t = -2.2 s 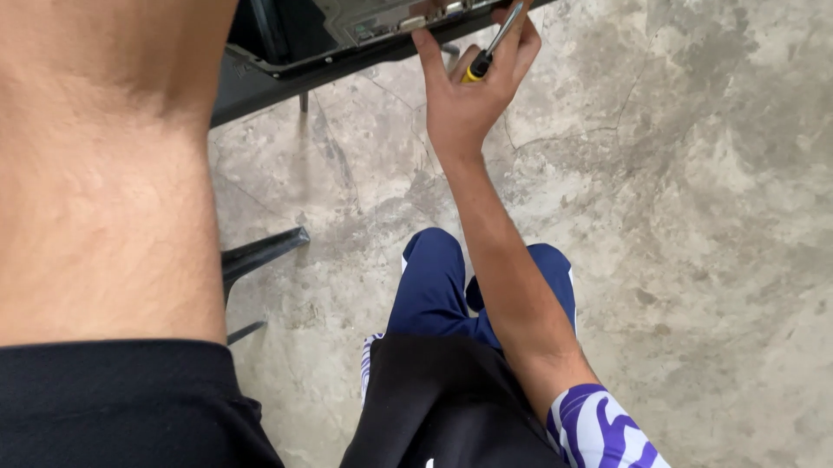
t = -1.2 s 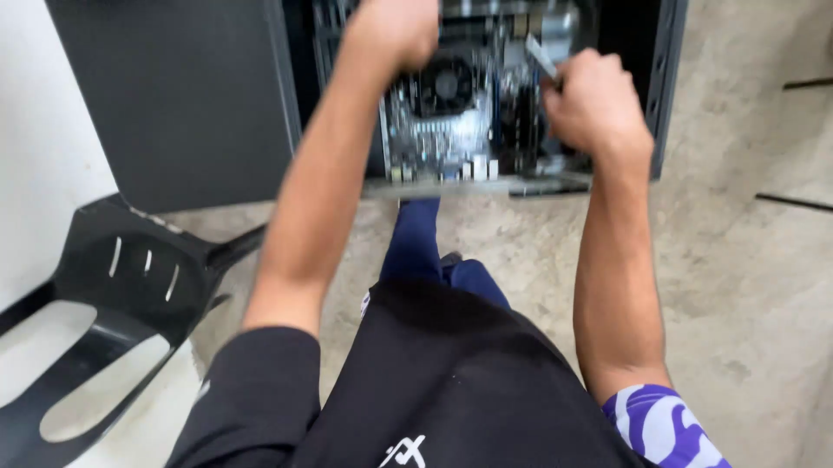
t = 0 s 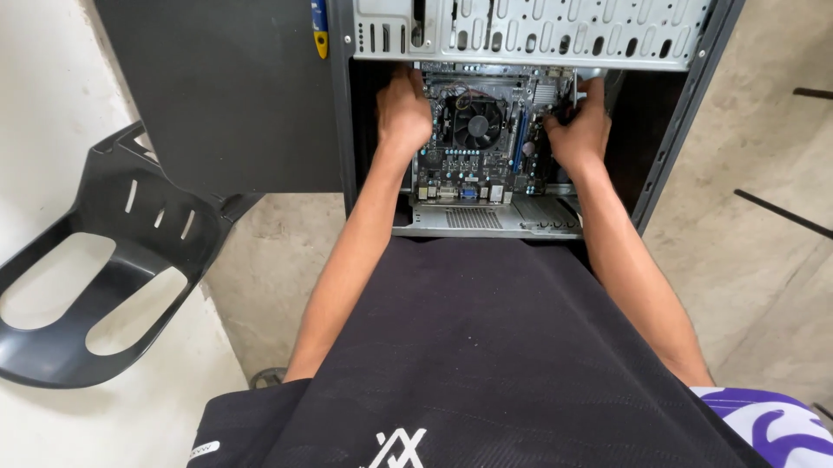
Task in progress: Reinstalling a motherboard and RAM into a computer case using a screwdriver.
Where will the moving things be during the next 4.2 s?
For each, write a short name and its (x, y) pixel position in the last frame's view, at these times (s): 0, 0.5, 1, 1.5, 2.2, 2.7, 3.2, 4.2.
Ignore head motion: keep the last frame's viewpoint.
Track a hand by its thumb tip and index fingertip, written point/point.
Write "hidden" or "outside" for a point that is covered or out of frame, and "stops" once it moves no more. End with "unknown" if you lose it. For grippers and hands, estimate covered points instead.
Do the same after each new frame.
yellow-handled screwdriver: (573, 104) (575, 106) (578, 110) (571, 111) (569, 115) (521, 98) (523, 101) (528, 107)
left hand: (411, 73)/(420, 83) (407, 75)/(418, 87) (402, 73)/(419, 91) (408, 80)/(418, 93) (412, 76)/(418, 93) (410, 80)/(418, 95) (412, 86)/(415, 96) (431, 179)/(425, 177)
right hand: (549, 115)/(576, 93) (546, 112)/(574, 91) (553, 111)/(567, 109) (545, 121)/(561, 106) (540, 123)/(571, 100) (522, 101)/(513, 73) (474, 68)/(479, 86) (473, 75)/(474, 83)

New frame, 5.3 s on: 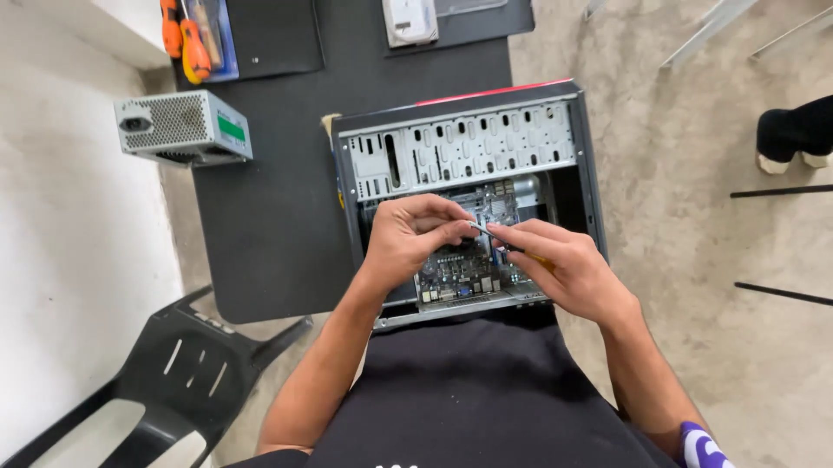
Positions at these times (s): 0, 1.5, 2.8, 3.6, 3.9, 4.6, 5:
yellow-handled screwdriver: (508, 242) (566, 254) (528, 269) (528, 261) (534, 259) (546, 247) (529, 229)
small metal screw: (472, 224) (531, 224) (501, 236) (500, 225) (508, 219) (522, 210) (505, 206)
left hand: (473, 226)/(470, 215) (531, 224)/(535, 221) (504, 237)/(505, 235) (497, 224)/(502, 225) (484, 211)/(501, 220) (491, 210)/(471, 187) (492, 218)/(470, 187)
right hand: (509, 254)/(490, 232) (560, 259)/(551, 235) (527, 270)/(530, 276) (530, 275)/(532, 253) (534, 272)/(537, 251) (546, 259)/(548, 246) (531, 238)/(530, 226)

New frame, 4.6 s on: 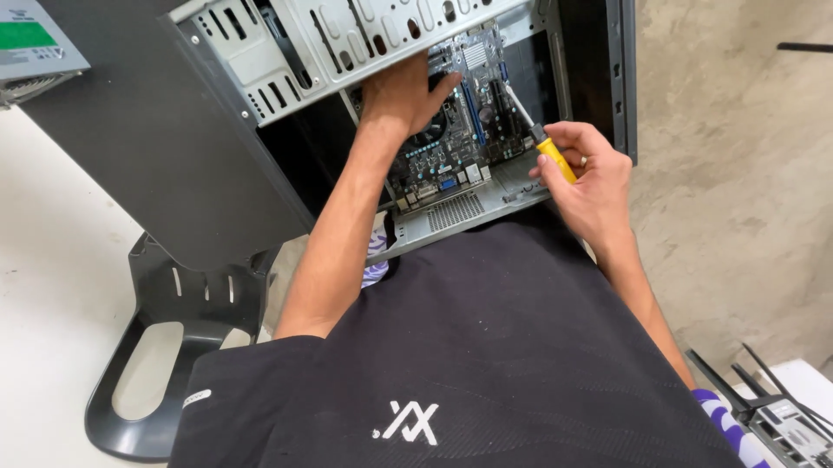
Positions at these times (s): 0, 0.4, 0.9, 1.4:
yellow-handled screwdriver: (541, 138) (517, 106) (501, 88) (496, 78)
small metal screw: (505, 85) (480, 74) hidden hidden
left hand: (462, 75)/(427, 39) (465, 87)/(426, 39) (465, 90)/(427, 63) (465, 90)/(426, 64)
right hand: (543, 155)/(545, 136) (521, 121)/(518, 100) (508, 99)/(505, 79) (502, 82)/(500, 73)

